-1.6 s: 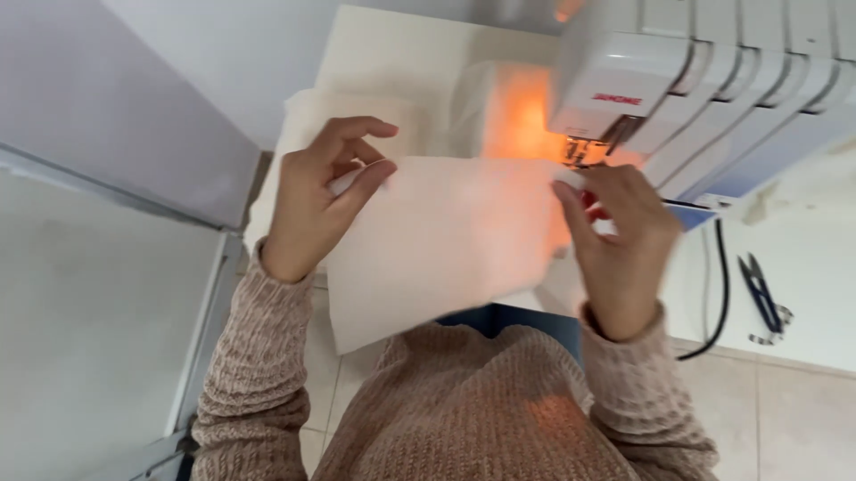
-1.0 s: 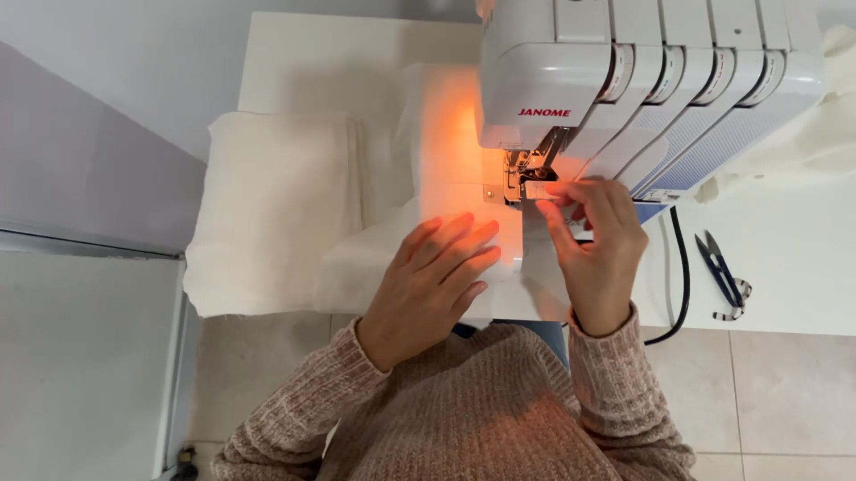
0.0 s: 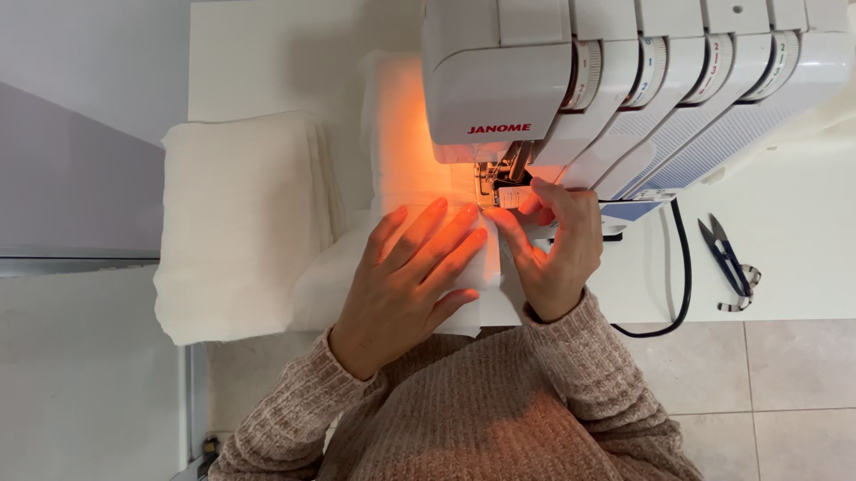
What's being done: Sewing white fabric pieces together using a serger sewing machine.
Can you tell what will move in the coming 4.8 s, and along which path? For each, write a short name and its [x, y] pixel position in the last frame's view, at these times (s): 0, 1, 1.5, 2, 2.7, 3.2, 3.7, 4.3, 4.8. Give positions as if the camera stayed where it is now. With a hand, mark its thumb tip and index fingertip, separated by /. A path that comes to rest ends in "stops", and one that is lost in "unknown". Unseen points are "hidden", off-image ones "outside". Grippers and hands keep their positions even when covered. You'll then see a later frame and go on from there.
white fabric piece: [395, 267] [397, 268] [396, 269] [407, 262] [400, 255] [402, 247] [400, 240] [398, 228] [402, 219]
left hand: [482, 295]/[488, 231] [476, 293]/[483, 243] [482, 289]/[484, 233] [468, 278]/[466, 229] [475, 278]/[474, 223] [475, 279]/[473, 222] [473, 280]/[469, 223] [460, 271]/[466, 231] [461, 268]/[466, 220]
right hand: [493, 202]/[537, 181] [488, 207]/[531, 187] [488, 207]/[528, 188] [475, 296]/[470, 285] [473, 298]/[472, 275] [475, 299]/[477, 275] [477, 295]/[479, 274] [479, 295]/[480, 278] [476, 297]/[476, 281]

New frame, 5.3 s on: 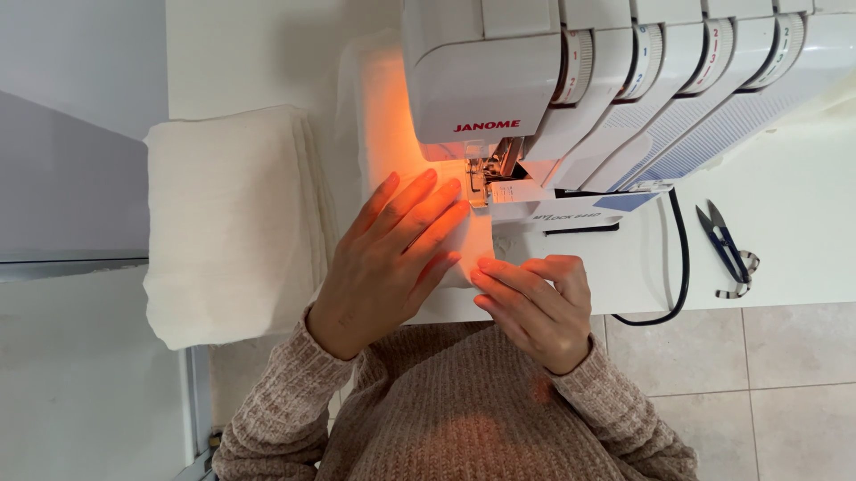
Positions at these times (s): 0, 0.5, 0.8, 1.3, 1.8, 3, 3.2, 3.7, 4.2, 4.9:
white fabric piece: [399, 204] [402, 197] [404, 193] [402, 185] [402, 177] [401, 172] [401, 167] stops
left hand: [456, 254]/[463, 204] [461, 250]/[470, 204] [457, 265]/[467, 234] [455, 256]/[466, 220] [453, 249]/[464, 208] [456, 255]/[466, 211] [454, 250]/[464, 205] [466, 263]/[470, 226] [460, 255]/[468, 215] [465, 258]/[470, 237]
right hand: [479, 291]/[479, 277] [475, 292]/[474, 277] [476, 292]/[474, 275] [477, 291]/[475, 274] [477, 292]/[477, 274] [477, 291]/[475, 275] [477, 292]/[477, 274] [479, 285]/[480, 267] [480, 280]/[482, 264] [484, 278]/[486, 261]

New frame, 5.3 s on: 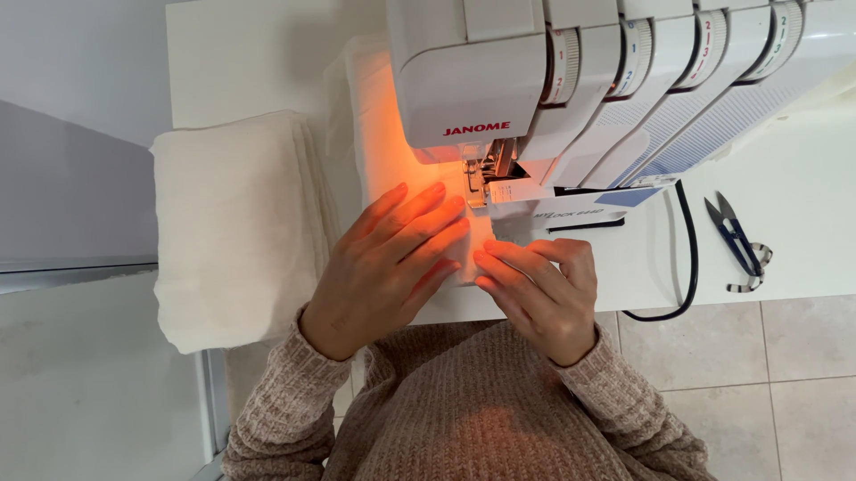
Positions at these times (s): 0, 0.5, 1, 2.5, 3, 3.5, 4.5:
white fabric piece: [393, 164] [389, 161] [389, 160] [385, 154] [383, 149] [378, 143] [377, 133]
left hand: [454, 262]/[461, 222] [453, 259]/[459, 215] [466, 277]/[465, 242] [462, 271]/[459, 217] [463, 267]/[462, 211] [454, 245]/[454, 208] [452, 238]/[451, 186]
right hand: [482, 273]/[485, 258] [485, 268]/[486, 253] [484, 268]/[486, 250] [490, 271]/[501, 235] [514, 270]/[520, 247] stops

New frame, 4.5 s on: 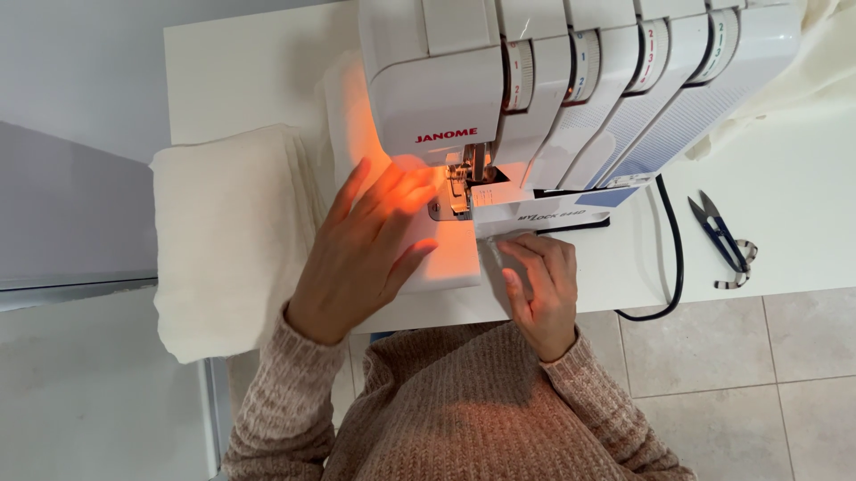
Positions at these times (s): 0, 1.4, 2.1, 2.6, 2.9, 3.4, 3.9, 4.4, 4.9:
white fabric piece: [364, 142] [354, 121] stops
white fabric piece: [233, 240] [233, 240] [233, 240] [137, 283] [313, 350] [385, 300] [395, 278] [389, 268] [388, 254]
left hand: [435, 238]/[431, 188] [315, 330]/[304, 320] [293, 315]/[293, 305] [140, 317]/[161, 333] [412, 439]/[412, 369] [305, 262]/[300, 256] [455, 286]/[459, 221] [453, 283]/[463, 219] [472, 268]/[463, 202]
right hand: [497, 266]/[502, 244] [528, 258]/[534, 240] [534, 253]/[535, 236] [502, 292]/[503, 276] [408, 402]/[397, 363] [466, 235]/[473, 233] [499, 190]/[509, 187] [481, 196]/[511, 181] [482, 199]/[512, 184]

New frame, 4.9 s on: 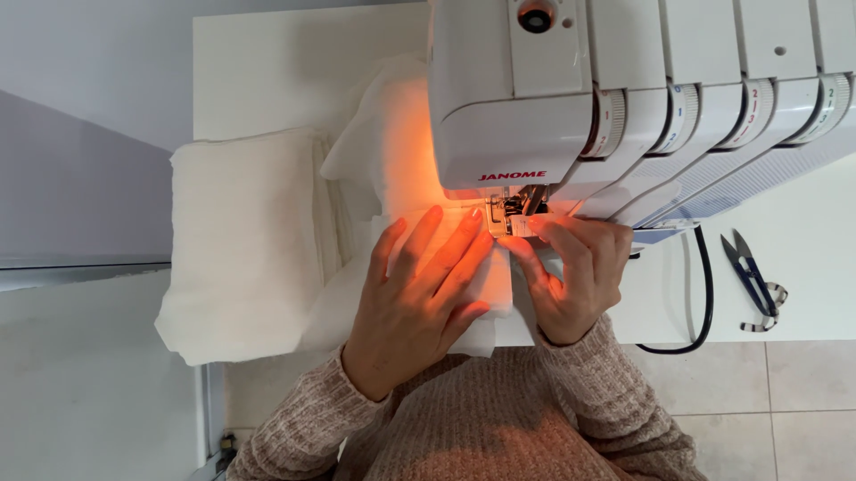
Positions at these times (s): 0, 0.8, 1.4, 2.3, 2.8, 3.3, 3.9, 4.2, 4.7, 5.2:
white fabric piece: [405, 281] [413, 279] [414, 278] [413, 270] [413, 265] [414, 255] [417, 246] [418, 242] [417, 233] [417, 223]
left hand: [492, 304]/[487, 236] [483, 294]/[484, 253] [486, 294]/[490, 246] [472, 277]/[480, 224] [476, 289]/[482, 247] [469, 282]/[478, 232] [474, 281]/[477, 246] [475, 286]/[477, 257] [469, 281]/[476, 239] [466, 271]/[474, 222]
right hand: [506, 232]/[539, 222] [493, 310]/[491, 300] [492, 303]/[493, 290] [488, 309]/[489, 292] [490, 310]/[490, 296] [492, 311]/[491, 298] [494, 305]/[496, 293] [494, 297]/[497, 286] [494, 285]/[496, 275] [493, 279]/[494, 262]

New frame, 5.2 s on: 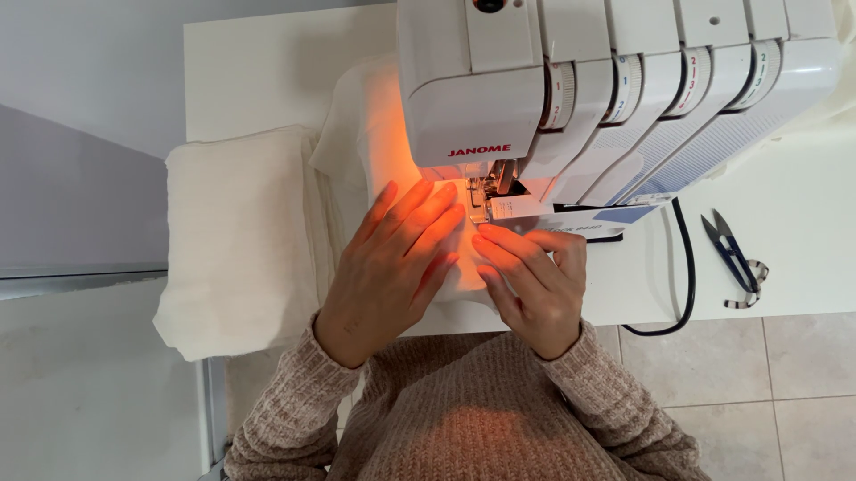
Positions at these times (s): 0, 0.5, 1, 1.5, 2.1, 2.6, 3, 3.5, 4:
white fabric piece: [404, 212] [407, 212] [408, 210] [406, 206] [408, 201] [405, 196] [403, 192] [403, 187] [399, 180]
left hand: [453, 256]/[457, 208] [457, 270]/[466, 236] [440, 267]/[462, 228] [443, 254]/[462, 213] [443, 239]/[462, 197] [442, 224]/[460, 187] [438, 216]/[456, 180] [463, 266]/[466, 238] [461, 261]/[462, 232]
right hand: [480, 264]/[480, 247] [480, 306]/[475, 294] [477, 309]/[473, 294] [476, 306]/[475, 289] [472, 299]/[476, 276] [472, 291]/[475, 265] [474, 289]/[477, 266] [474, 279]/[478, 253] [480, 275]/[483, 257]

